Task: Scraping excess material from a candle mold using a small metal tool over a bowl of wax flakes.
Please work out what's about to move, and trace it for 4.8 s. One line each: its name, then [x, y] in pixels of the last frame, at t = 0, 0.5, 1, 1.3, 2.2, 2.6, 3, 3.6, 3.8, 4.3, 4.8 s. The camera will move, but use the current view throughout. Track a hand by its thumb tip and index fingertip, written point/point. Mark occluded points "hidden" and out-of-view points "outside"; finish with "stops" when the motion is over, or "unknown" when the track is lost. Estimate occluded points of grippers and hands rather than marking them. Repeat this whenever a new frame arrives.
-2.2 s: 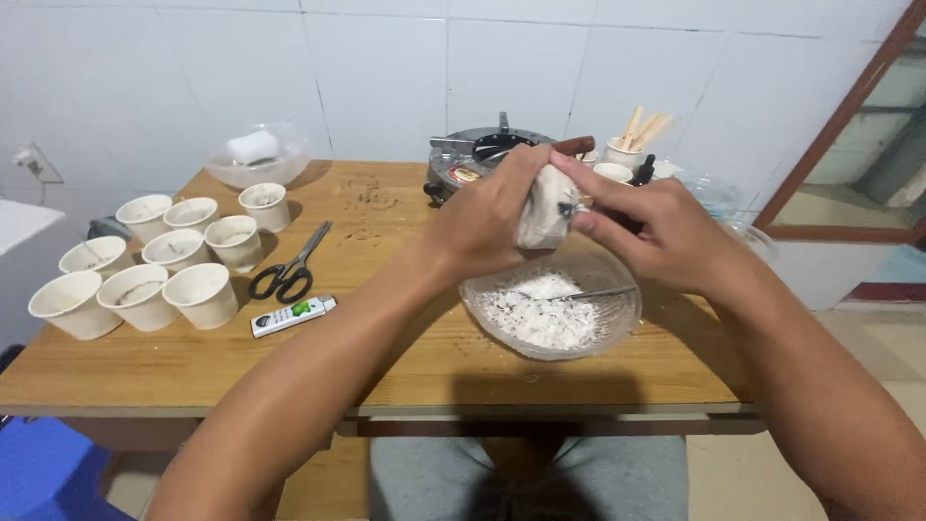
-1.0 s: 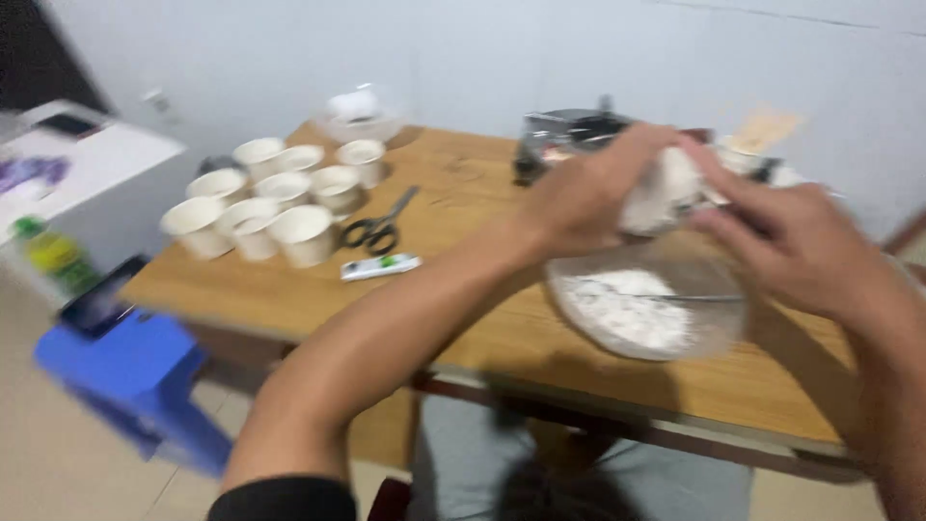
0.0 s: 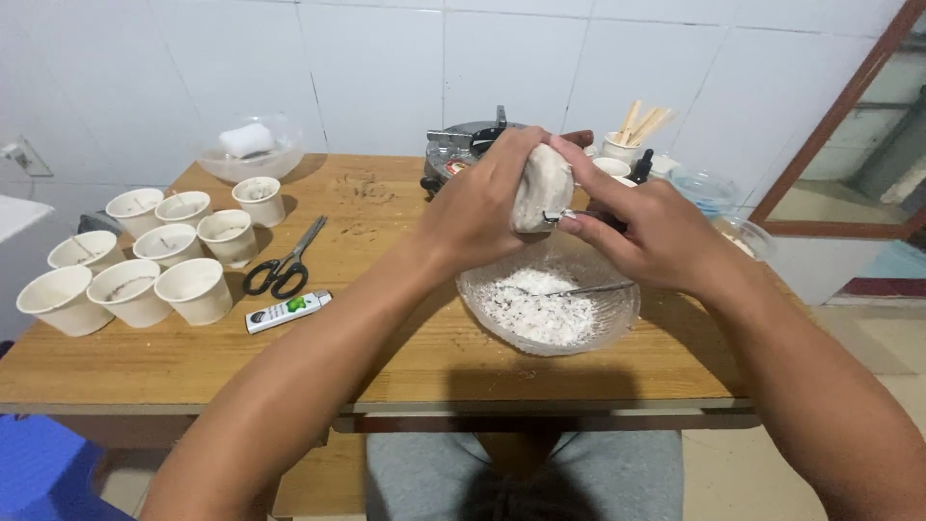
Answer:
small metal utility knife: [564, 216] [564, 221] [573, 202] [559, 222] [592, 192] [588, 191] [576, 206] [559, 207] [556, 201] [555, 193] [577, 193]
left hand: [569, 219]/[552, 143] [570, 221]/[553, 142] [565, 207]/[550, 157] [567, 218]/[547, 143] [576, 207]/[551, 129] [578, 209]/[549, 134] [574, 216]/[561, 143] [550, 211]/[540, 144] [547, 212]/[536, 143] [558, 196]/[529, 140] [573, 219]/[566, 148]
right hand: [569, 225]/[556, 139] [567, 232]/[552, 139] [573, 219]/[547, 152] [562, 230]/[549, 138] [592, 193]/[578, 131] [589, 194]/[575, 134] [577, 215]/[560, 144] [566, 215]/[550, 145] [561, 212]/[549, 143] [560, 204]/[550, 136] [580, 206]/[556, 142]

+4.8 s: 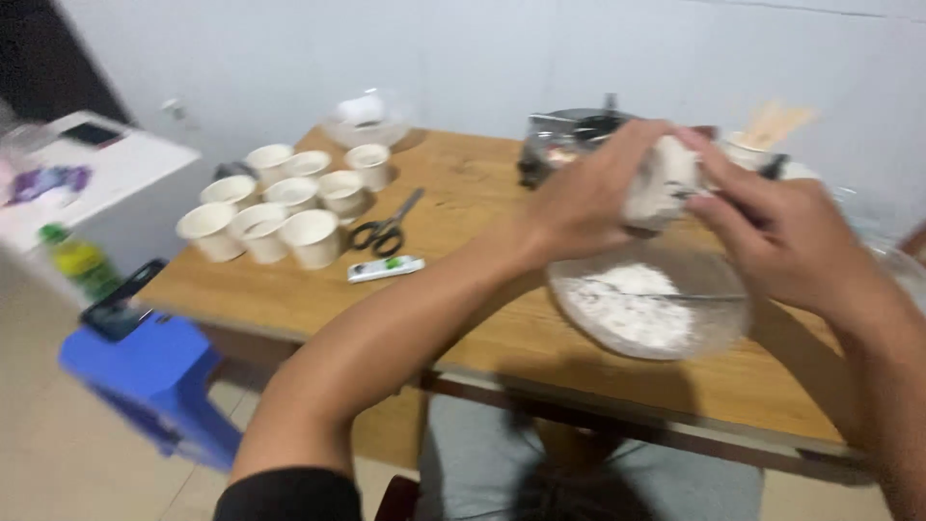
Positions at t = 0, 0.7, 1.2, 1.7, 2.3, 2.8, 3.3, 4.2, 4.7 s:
round white wax block: [663, 182] [659, 182] [645, 185] [641, 183] [651, 187] [641, 185] [634, 184] [672, 180] [672, 182]
small metal utility knife: [694, 192] [691, 187] [676, 187] [677, 179] [683, 203] [677, 192] [676, 185] [702, 192] [703, 183]
left hand: [684, 220]/[692, 142] [671, 218]/[682, 140] [660, 216]/[669, 141] [656, 217]/[664, 142] [662, 206]/[670, 142] [650, 213]/[662, 138] [636, 218]/[656, 139] [686, 212]/[681, 131] [679, 205]/[679, 134]
right hand: [696, 207]/[680, 135] [697, 198]/[685, 138] [682, 199]/[659, 183] [681, 192]/[662, 154] [688, 210]/[676, 130] [686, 202]/[672, 136] [687, 194]/[671, 142] [710, 197]/[695, 125] [713, 185]/[697, 131]

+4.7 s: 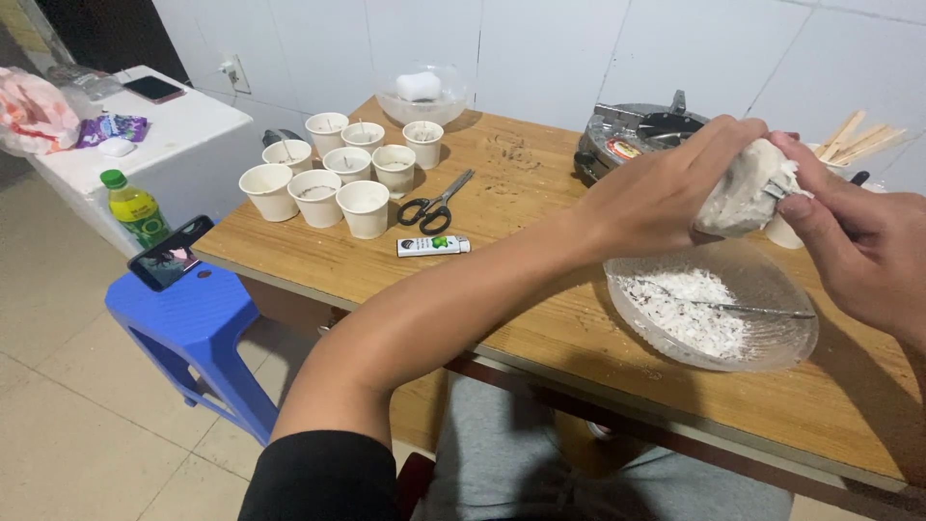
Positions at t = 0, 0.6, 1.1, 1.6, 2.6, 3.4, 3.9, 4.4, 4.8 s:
round white wax block: [747, 190] [740, 195] [734, 192] [757, 193] [737, 206] [751, 197] [750, 193] [737, 196] [735, 193]
small metal utility knife: [783, 194] [789, 200] [775, 204] [800, 207] [786, 203] [799, 198] [782, 207] [780, 192] [763, 214]
left hand: [750, 215]/[764, 140] [758, 214]/[773, 148] [756, 223]/[768, 147] [760, 216]/[778, 140] [750, 216]/[774, 161] [739, 184]/[777, 143] [736, 185]/[772, 139] [755, 207]/[771, 152] [737, 182]/[760, 144]
right hand: [794, 197]/[783, 139] [790, 212]/[781, 139] [775, 215]/[761, 143] [805, 212]/[793, 138] [793, 217]/[771, 158] [803, 206]/[790, 142] [790, 205]/[787, 135] [784, 208]/[770, 155] [771, 220]/[770, 139]

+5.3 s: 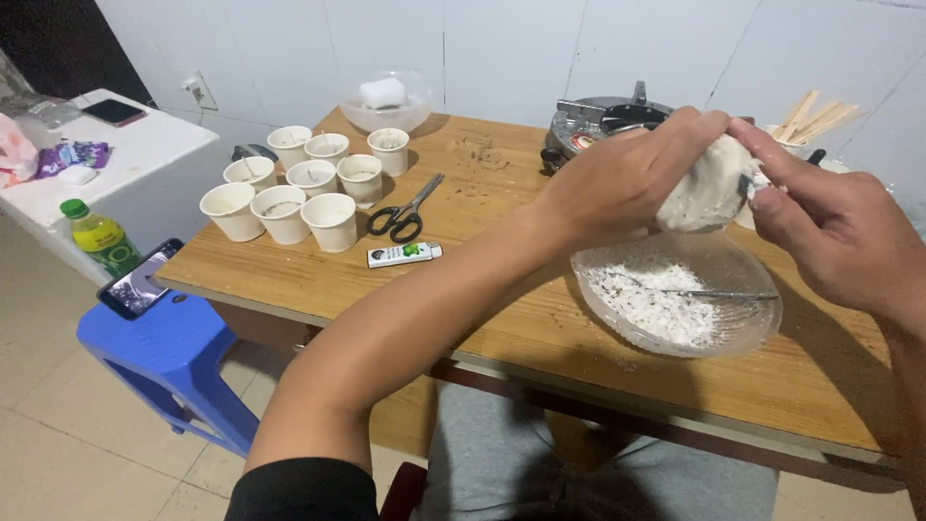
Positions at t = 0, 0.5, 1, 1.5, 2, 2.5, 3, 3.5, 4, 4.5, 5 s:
round white wax block: [708, 185] [705, 198] [727, 154] [697, 165] [700, 167] [686, 169] [649, 187] [649, 187] [646, 190] [660, 187] [670, 182]
small metal utility knife: [755, 188] [758, 182] [784, 157] [742, 188] [751, 184] [733, 182] [700, 200] [703, 198] [702, 199] [712, 185] [720, 189]
left hand: [699, 185]/[724, 128] [713, 199]/[728, 149] [709, 201]/[755, 109] [704, 213]/[717, 152] [706, 215]/[716, 166] [699, 214]/[718, 146] [662, 220]/[658, 178] [663, 229]/[657, 183] [657, 230]/[650, 186] [672, 228]/[667, 185] [683, 221]/[679, 173]
right hand: [760, 195]/[739, 126] [762, 190]/[744, 139] [788, 168]/[765, 117] [753, 196]/[730, 135] [759, 188]/[749, 144] [749, 199]/[726, 159] [715, 210]/[685, 147] [711, 206]/[692, 157] [711, 207]/[692, 164] [720, 198]/[693, 161] [731, 197]/[703, 133]

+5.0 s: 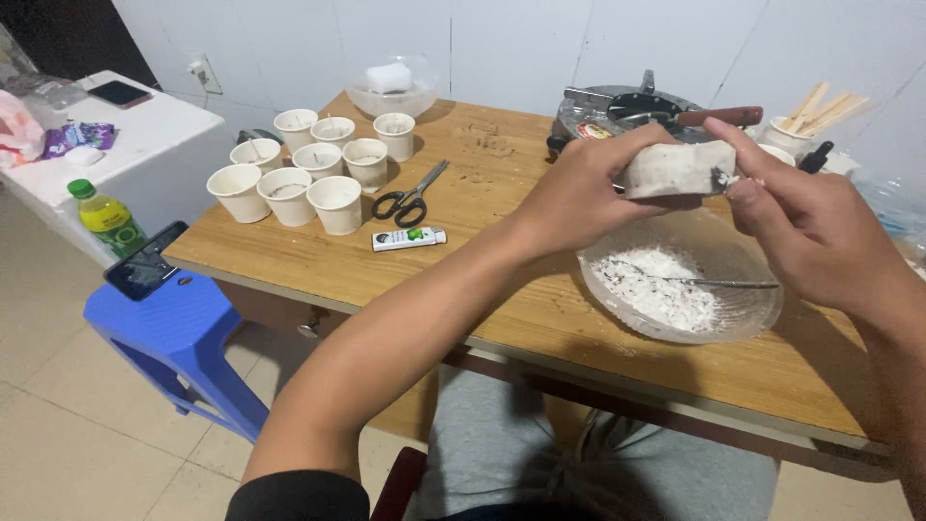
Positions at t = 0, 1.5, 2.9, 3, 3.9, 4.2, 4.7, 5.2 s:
round white wax block: [677, 171] [659, 184] [659, 180] [659, 183] [657, 194] [658, 187] [660, 190] [663, 200]
small metal utility knife: [728, 179] [714, 184] [709, 180] [716, 175] [711, 183] [697, 206] [712, 201] [708, 218]
left hand: [689, 210]/[687, 162] [669, 215]/[684, 165] [667, 204]/[688, 153] [666, 208]/[688, 155] [662, 219]/[681, 174] [662, 219]/[683, 168] [663, 223]/[681, 175] [669, 230]/[674, 191]
right hand: [739, 187]/[712, 123] [726, 192]/[699, 154] [725, 190]/[700, 138] [730, 185]/[699, 139] [724, 193]/[698, 159] [706, 207]/[693, 154] [716, 209]/[697, 147] [712, 222]/[684, 161]

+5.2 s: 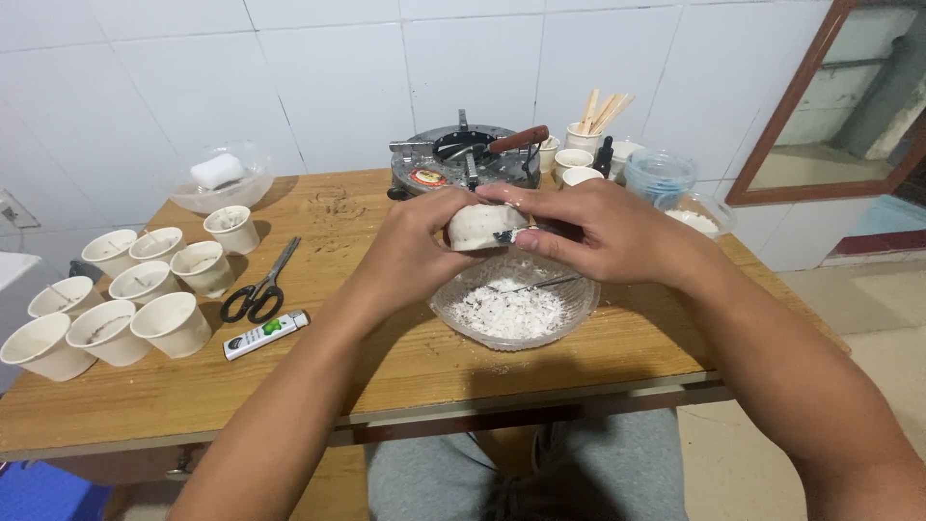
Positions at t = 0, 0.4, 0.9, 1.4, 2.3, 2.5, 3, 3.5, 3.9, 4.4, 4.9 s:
round white wax block: [485, 227] [484, 231] [484, 226] [485, 224] [485, 219] [486, 220] [487, 222] [477, 207] [453, 173] [454, 150] [444, 157]
small metal utility knife: [515, 236] [511, 240] [515, 233] [516, 224] [518, 232] [518, 231] [521, 228] [524, 207] [541, 226] [571, 201] [619, 184]
left hand: [499, 251]/[490, 217] [493, 252]/[487, 221] [494, 251]/[483, 221] [497, 249]/[484, 216] [500, 245]/[482, 212] [501, 243]/[481, 213] [502, 247]/[485, 216] [487, 234]/[472, 203] [468, 205]/[434, 170] [473, 181]/[442, 144] [462, 189]/[431, 152]
right hand: [516, 240]/[483, 193] [518, 239]/[492, 206] [520, 233]/[491, 195] [523, 227]/[494, 199] [513, 240]/[493, 192] [512, 239]/[497, 197] [520, 234]/[506, 203] [516, 223]/[501, 186] [549, 234]/[542, 220] [578, 211]/[559, 202] [611, 178]/[611, 159]

